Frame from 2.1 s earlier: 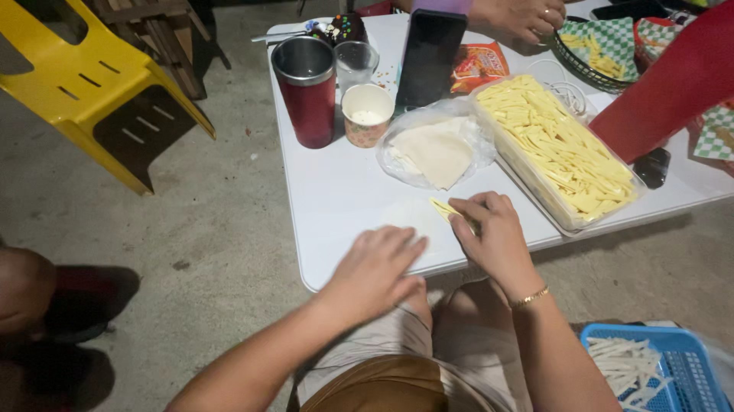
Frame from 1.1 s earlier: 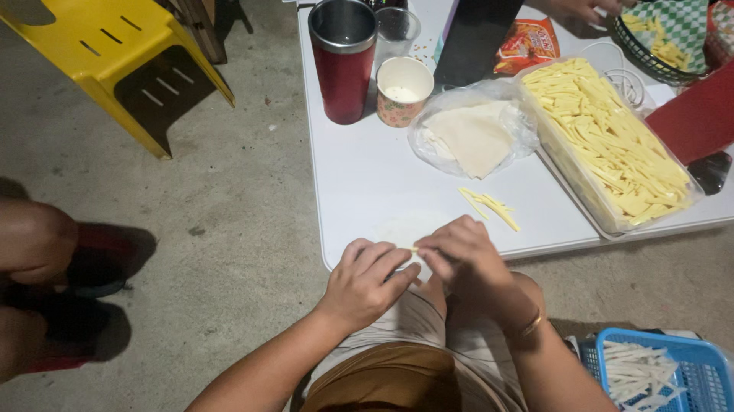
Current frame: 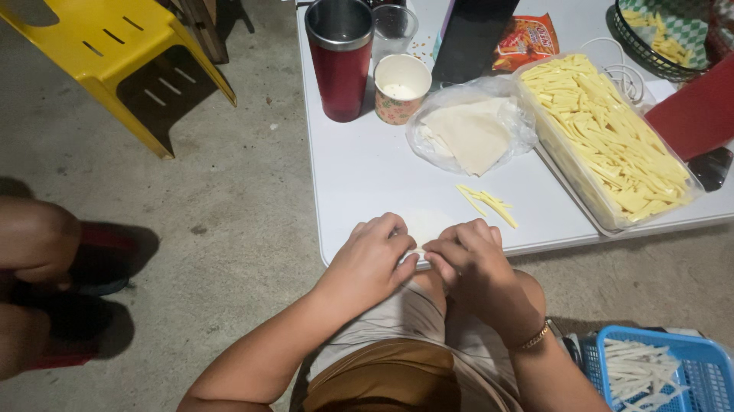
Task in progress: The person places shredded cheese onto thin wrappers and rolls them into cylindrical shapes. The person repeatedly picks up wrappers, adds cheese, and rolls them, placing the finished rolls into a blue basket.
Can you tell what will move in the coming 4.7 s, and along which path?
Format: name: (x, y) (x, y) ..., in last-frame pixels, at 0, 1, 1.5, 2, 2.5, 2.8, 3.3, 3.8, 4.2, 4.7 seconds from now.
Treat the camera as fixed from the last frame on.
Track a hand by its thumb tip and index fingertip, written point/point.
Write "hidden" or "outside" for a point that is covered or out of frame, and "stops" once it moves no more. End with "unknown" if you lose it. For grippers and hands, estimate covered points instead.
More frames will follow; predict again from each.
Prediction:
thin white wrapper: (421, 233) (419, 233) (416, 228) (422, 228) (421, 226) (422, 224) (426, 225) (424, 216) (426, 205) (451, 242)
left hand: (415, 260)/(410, 250) (414, 245)/(400, 244) (419, 269)/(412, 226) (429, 272)/(418, 217) (429, 264)/(418, 223) (427, 266)/(419, 225) (399, 243)/(420, 221) (402, 232)/(416, 209) (402, 215)/(419, 181) (454, 326)/(442, 236)
right hand: (429, 262)/(428, 250) (433, 258)/(428, 249) (436, 255)/(424, 224) (369, 103)/(384, 82) (432, 243)/(419, 215) (439, 246)/(422, 202) (445, 241)/(430, 223) (441, 236)/(431, 213) (439, 216)/(434, 187) (455, 262)/(458, 233)

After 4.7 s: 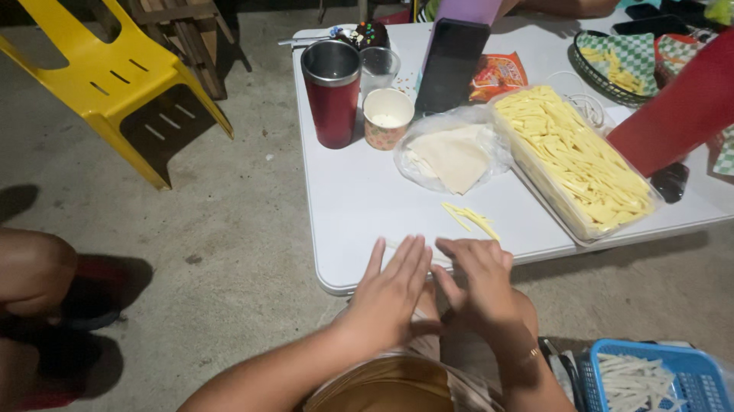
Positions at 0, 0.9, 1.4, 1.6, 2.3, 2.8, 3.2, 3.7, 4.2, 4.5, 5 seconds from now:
thin white wrapper: (451, 158) (466, 159) (426, 198) (411, 240) (421, 246) (410, 228) (404, 238) (397, 239) stops
yellow cheese strip: hidden hidden hidden hidden (489, 217) (484, 221) (468, 216) (473, 211) (462, 210) (478, 211) (485, 217)
left hand: (440, 333)/(425, 247) (452, 172)/(453, 170) (418, 187)/(419, 180) (402, 270)/(414, 260) (404, 260)/(414, 252) (409, 260)/(423, 245) (404, 282)/(408, 263) (400, 277)/(400, 265) (395, 283)/(396, 268) (392, 283)/(396, 268) (418, 282)/(412, 248)
right hand: (438, 272)/(440, 244) (674, 379)/(691, 383) (485, 233)/(492, 221) (484, 223)/(489, 218) (484, 218)/(488, 208) (480, 223)/(485, 214) (474, 224)/(475, 213) (477, 218)/(484, 214) (468, 205)/(474, 200) (489, 206)/(492, 198) (490, 224)/(492, 212)

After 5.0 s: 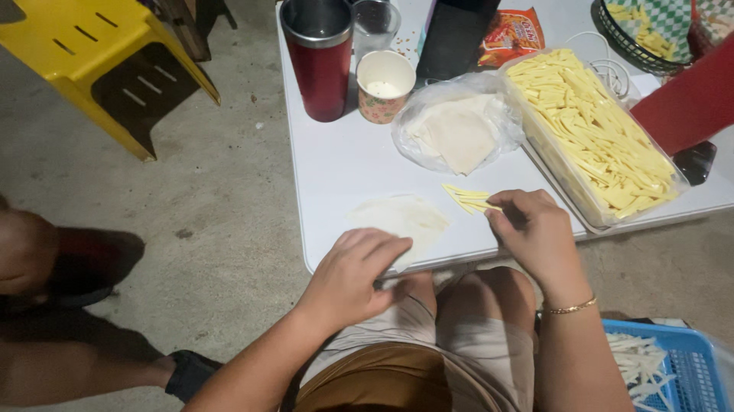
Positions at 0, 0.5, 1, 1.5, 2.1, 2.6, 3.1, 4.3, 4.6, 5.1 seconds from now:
yellow cheese strip: (489, 206) (492, 203) (492, 196) (454, 211) (404, 230) (385, 238) (386, 236) (402, 241) hidden hidden
left hand: (414, 283)/(408, 245) (487, 215)/(487, 200) (486, 202)/(486, 192) (460, 212)/(463, 197) (383, 277)/(380, 263) (383, 274)/(373, 250) (386, 272)/(377, 253) (391, 256)/(388, 244) (394, 236)/(390, 230) (386, 228)/(382, 215)
right hand: (494, 215)/(497, 200) (496, 214)/(498, 204) (543, 192)/(548, 187) (507, 199)/(508, 191) (403, 239)/(403, 228) (406, 243)/(399, 229) (407, 243)/(394, 224) (405, 256)/(407, 252) (410, 241)/(413, 238) (398, 249)/(397, 240)

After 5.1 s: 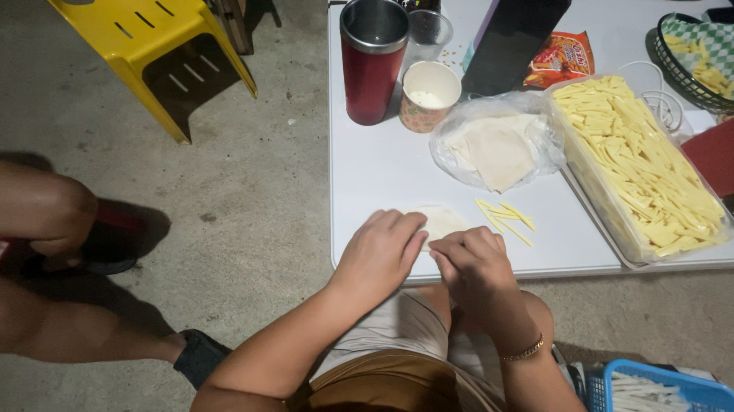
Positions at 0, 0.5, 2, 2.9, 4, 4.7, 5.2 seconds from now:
left hand: (425, 235)/(421, 221) (425, 252)/(416, 245) (407, 249)/(421, 229) (411, 245)/(427, 231) (408, 259)/(428, 240) (417, 255)/(430, 239) (416, 252)/(427, 239)
right hand: (433, 258)/(434, 248) (434, 255)/(437, 250) (448, 247)/(434, 230) (397, 117)/(409, 93) (434, 271)/(421, 218) (426, 166)/(432, 125) (399, 108)/(412, 85)

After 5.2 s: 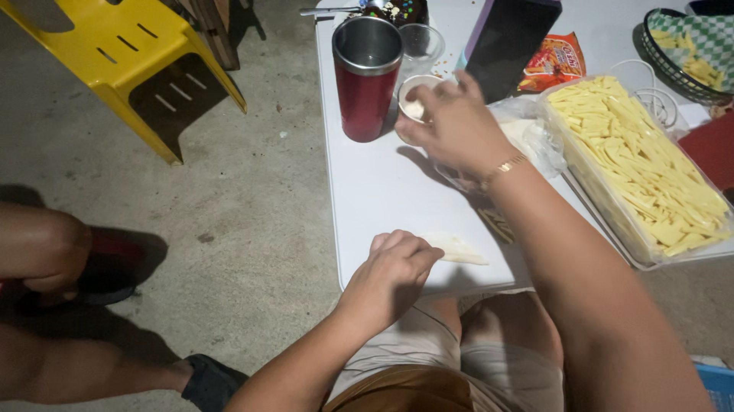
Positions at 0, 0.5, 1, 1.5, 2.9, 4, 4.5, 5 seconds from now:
thin white wrapper: (447, 248) (438, 249) (455, 248) (453, 242) (477, 263) (480, 263) (472, 250) outside
thin white wrapper: (524, 143) (524, 143) (524, 143) (524, 143) (524, 143) (524, 143) (524, 143) (515, 167)
left hand: (428, 268)/(438, 253) (425, 269)/(443, 254) (430, 261)/(449, 247) (433, 255)/(443, 243) (494, 321)/(465, 227) (491, 357)/(470, 254) (505, 210)/(501, 152) (495, 205)/(500, 187)
right hand: (401, 124)/(412, 99) (453, 279)/(437, 232) (456, 268)/(456, 257) (468, 262)/(460, 240) (494, 281)/(493, 262) (489, 279)/(486, 263) (495, 269)/(493, 256) outside

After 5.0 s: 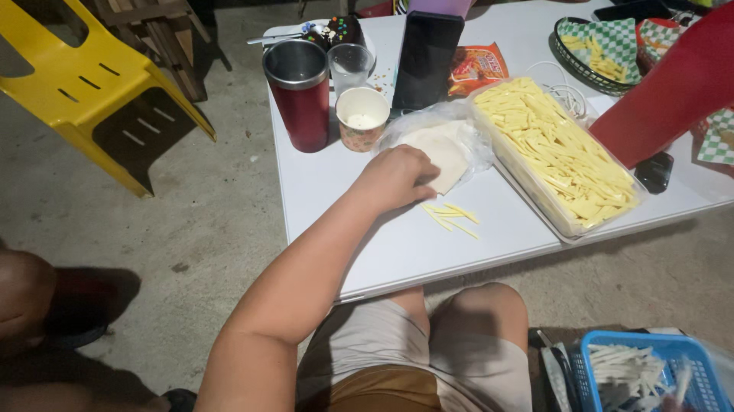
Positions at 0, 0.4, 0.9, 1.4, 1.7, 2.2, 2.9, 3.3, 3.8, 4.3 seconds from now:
thin white wrapper: (439, 158) (437, 158) (418, 154) (390, 142) (333, 127) (364, 182) (371, 240) (366, 241) (371, 241) (383, 239)
yellow cheese strip: (462, 212) (462, 212) (454, 208) (422, 181) (405, 177) (389, 168) (383, 243) hidden hidden hidden
left hand: (429, 196)/(432, 179) (430, 184)/(430, 175) (388, 123)/(388, 123) (376, 111)/(374, 115) (284, 105)/(285, 98) (369, 154)/(367, 148) (384, 288)/(377, 269) (371, 294)/(365, 252) (370, 269)/(374, 256) (371, 250)/(373, 239)
right hand: (630, 382)/(643, 383) (542, 283)/(547, 270) (465, 211)/(467, 205) (436, 188)/(437, 181) (414, 176)/(415, 172) (395, 168)/(398, 163) (392, 246)/(393, 236) (393, 268)/(381, 255) (389, 274)/(388, 264) (388, 269)/(383, 257)

